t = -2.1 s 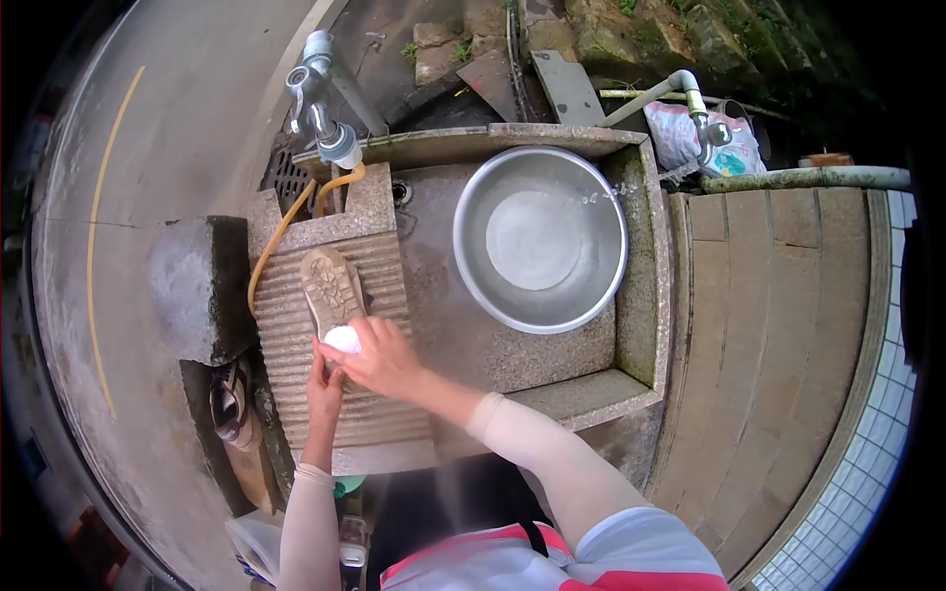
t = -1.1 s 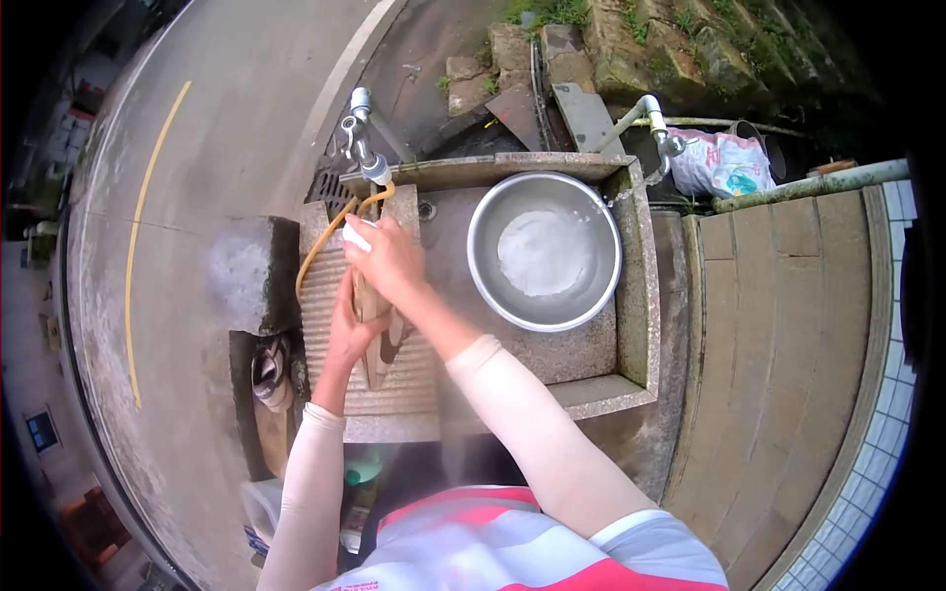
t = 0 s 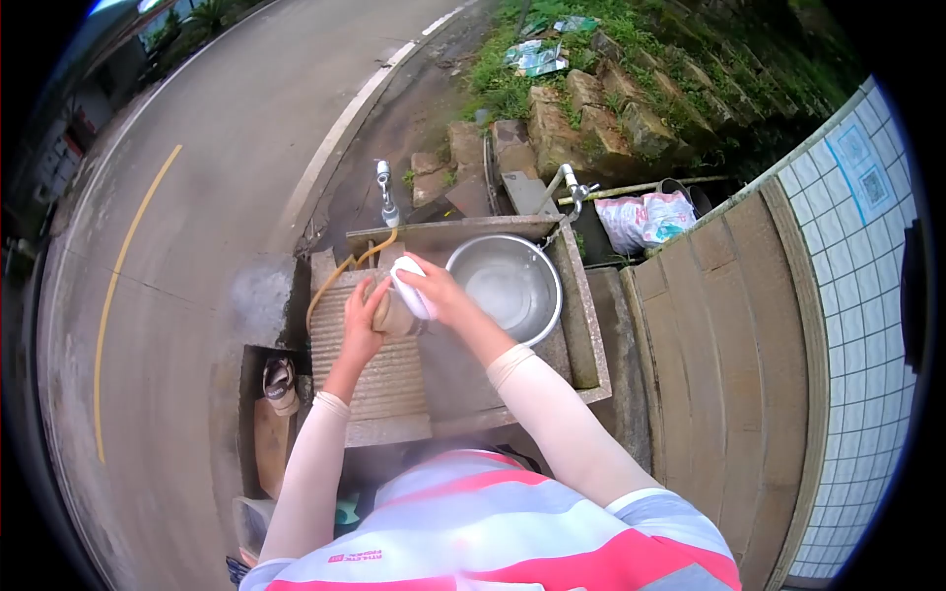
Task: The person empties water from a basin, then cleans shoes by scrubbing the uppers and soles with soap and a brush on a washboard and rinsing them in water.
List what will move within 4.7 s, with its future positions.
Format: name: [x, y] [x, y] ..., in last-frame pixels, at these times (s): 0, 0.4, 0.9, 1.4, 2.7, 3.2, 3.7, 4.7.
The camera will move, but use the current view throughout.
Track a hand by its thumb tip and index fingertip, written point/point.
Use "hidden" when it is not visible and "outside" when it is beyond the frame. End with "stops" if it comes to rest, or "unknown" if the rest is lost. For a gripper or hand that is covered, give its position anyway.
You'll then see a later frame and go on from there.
brown and white sneaker: [393, 309] [388, 359] [367, 372] [361, 364] [358, 371] [362, 367] [372, 353] [364, 364]
white oval scrub brush: [411, 287] [394, 341] [391, 330] [369, 357] [374, 355] [397, 356] [408, 361] [384, 358]
left hand: [391, 330]/[388, 284] [397, 380]/[376, 342] [371, 402]/[351, 372] [373, 390]/[354, 362] [358, 402]/[326, 396] [379, 402]/[370, 402] [397, 374]/[396, 370] [392, 389]/[394, 386]
right hand: [397, 274]/[402, 256] [378, 333]/[386, 314] [379, 329]/[387, 308] [372, 371]/[365, 342] [362, 353]/[364, 335] [387, 343]/[390, 334] [398, 372]/[396, 351] [384, 368]/[372, 353]

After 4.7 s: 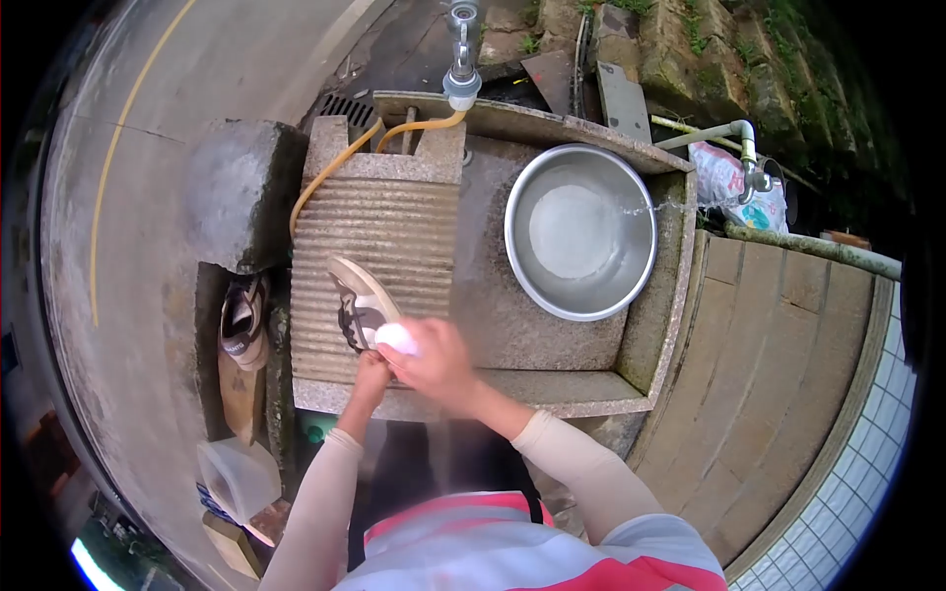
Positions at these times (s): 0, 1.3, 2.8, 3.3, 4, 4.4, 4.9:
brown and white sneaker: [365, 310] [370, 279] [389, 282] [385, 271] [378, 297] [382, 292] [377, 305]
white oval scrub brush: [396, 341] [392, 229] [364, 308] [372, 290] [376, 236] [371, 224] [361, 232]
left hand: [400, 354]/[403, 353] [410, 310]/[406, 316] [334, 290]/[372, 278] [352, 280]/[384, 272] [353, 277]/[387, 268] [340, 277]/[385, 262] [336, 281]/[384, 268]
right hand: [392, 355]/[377, 336] [392, 249]/[386, 225] [353, 318]/[339, 287] [362, 310]/[352, 279] [367, 258]/[361, 228] [369, 238]/[364, 209] [355, 254]/[352, 228]

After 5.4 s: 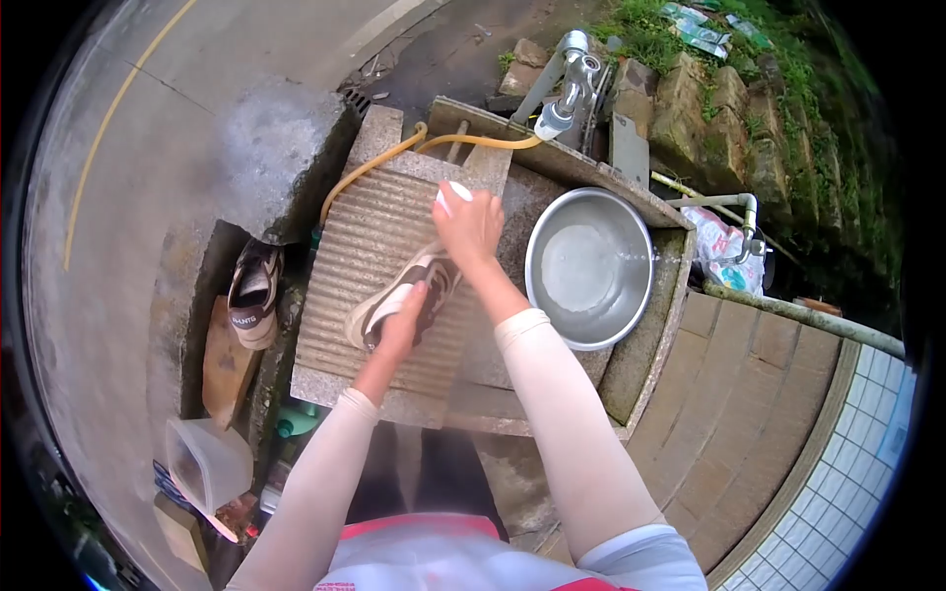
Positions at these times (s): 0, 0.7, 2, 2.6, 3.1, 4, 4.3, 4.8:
brown and white sneaker: [406, 297] [419, 287] [404, 272] [457, 298] [538, 341] [620, 405] [623, 393] [636, 373]
white oval scrub brush: [454, 198] [367, 272] [426, 266] [476, 363] [482, 375] stops
black insole: hidden hidden hidden hidden hidden hidden [492, 303] [496, 326]
left hand: [415, 284]/[427, 281] [424, 300]/[400, 293] [378, 253]/[405, 253] [432, 292]/[448, 282] [502, 389]/[496, 370] [560, 424]/[566, 403] [579, 389]/[580, 385] [576, 393]/[567, 392]
right hand: [431, 212]/[437, 191] [372, 279]/[369, 257] [448, 273]/[466, 244] [511, 321]/[504, 304] [571, 348]/[521, 321] [637, 425]/[633, 387] [647, 412]/[638, 383] [663, 369]/[648, 352]

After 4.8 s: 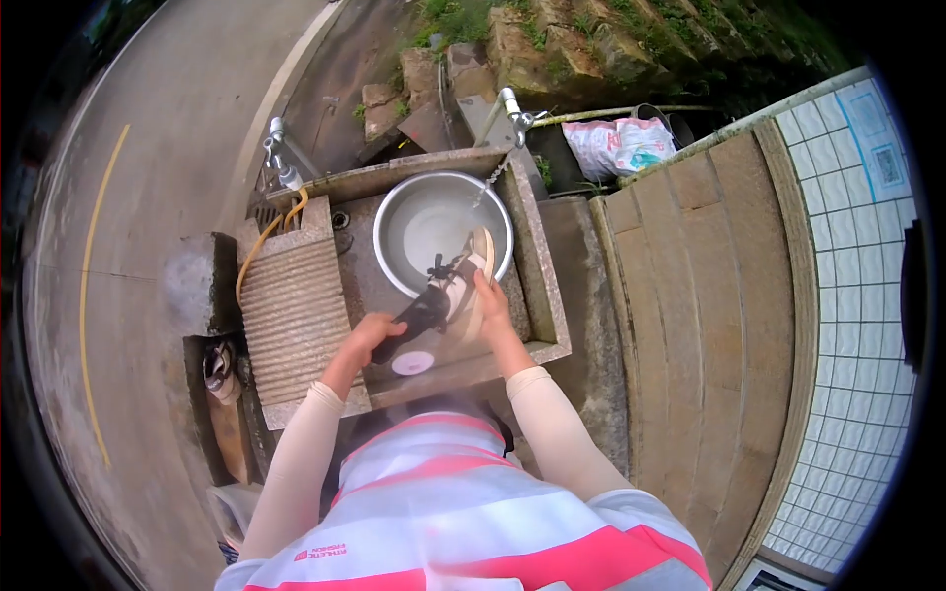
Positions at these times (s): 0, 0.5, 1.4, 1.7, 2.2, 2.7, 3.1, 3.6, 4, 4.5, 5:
brown and white sneaker: [463, 288] [484, 295] [440, 323] [453, 295] [439, 274] [436, 274] [464, 226] [446, 243] [433, 244] [403, 238] [331, 240]
black insole: [412, 322] [390, 307] [374, 327] stops
left hand: [403, 327]/[403, 330] [407, 331]/[404, 323] [422, 345]/[413, 355] [441, 327]/[438, 330] [428, 310]/[420, 310] [431, 297]/[433, 285] [450, 237]/[456, 238] [440, 254]/[440, 261] [416, 245]/[420, 254] [382, 258]/[387, 259] [317, 253]/[324, 247]
right hand: [478, 271]/[471, 267] [515, 287]/[487, 280] [488, 319]/[429, 315] [487, 296]/[446, 295] [437, 294]/[466, 237] [444, 287]/[472, 242] [458, 240]/[484, 206] [439, 255]/[459, 237] [433, 251]/[443, 240] [410, 249]/[415, 241] [360, 250]/[360, 206]

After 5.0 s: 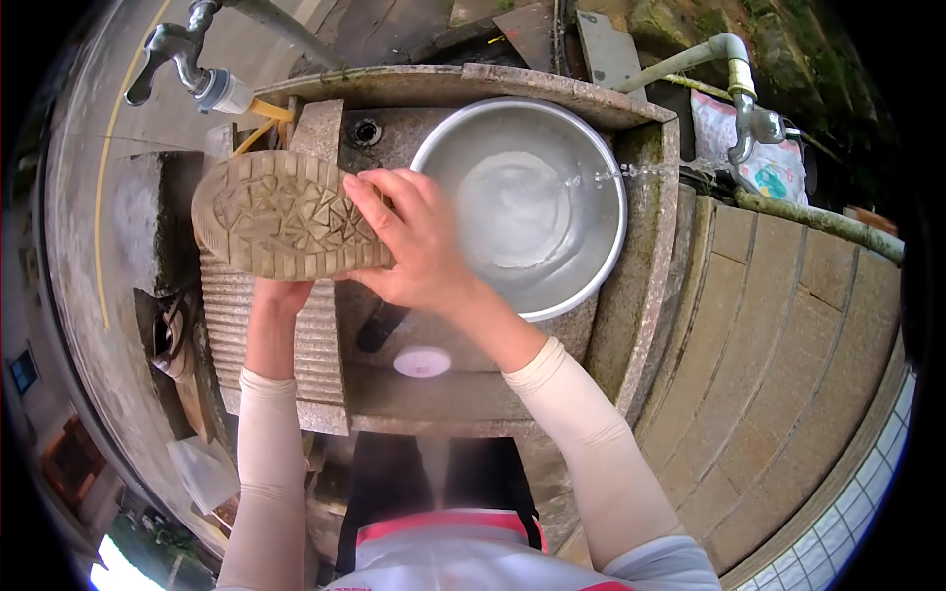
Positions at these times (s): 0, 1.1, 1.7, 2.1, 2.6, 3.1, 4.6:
brown and white sneaker: [303, 217] [483, 223] [488, 252] [486, 255] [483, 255] [475, 254] [470, 255]
left hand: [288, 222]/[307, 205] [452, 226]/[461, 219] [492, 261]/[499, 241] [488, 261]/[486, 242] [502, 251]/[492, 238] [487, 250]/[470, 238] [479, 246]/[467, 238]
right hand: [348, 269]/[351, 182] [501, 225]/[491, 221] [526, 246]/[492, 254] [518, 245]/[491, 254] [520, 244]/[493, 255] [515, 242]/[493, 253] [512, 246]/[488, 259]

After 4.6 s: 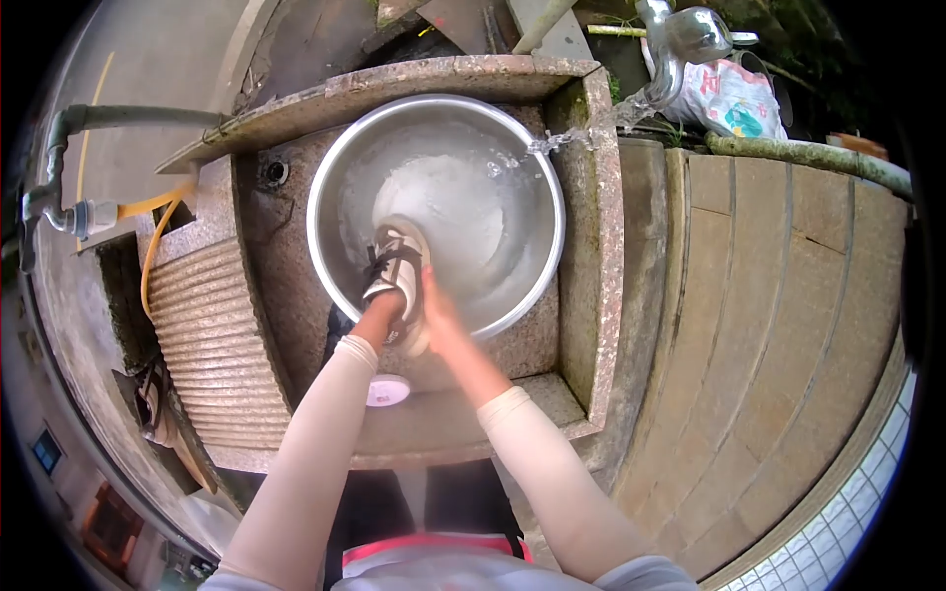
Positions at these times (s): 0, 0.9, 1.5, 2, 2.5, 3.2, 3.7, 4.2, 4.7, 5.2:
brown and white sneaker: [399, 276] [397, 272] [427, 214] [413, 230] [402, 216] [407, 210] [436, 224] [444, 235] [439, 233] [443, 245]
left hand: [410, 263]/[402, 255] [400, 289]/[406, 280] [401, 223]/[407, 229] [395, 234]/[406, 228] [411, 242]/[407, 234] [417, 237]/[411, 228] [432, 234]/[433, 228] [433, 236]/[447, 223] [445, 239]/[444, 224] [441, 231]/[451, 233]
right hand: [431, 263]/[417, 278] [432, 255]/[416, 268] [423, 232]/[457, 195] [486, 226]/[488, 227] [425, 243]/[424, 202] [427, 240]/[422, 217] [463, 265]/[443, 249] [464, 229]/[464, 225] [460, 249]/[461, 235] [461, 242]/[459, 233]

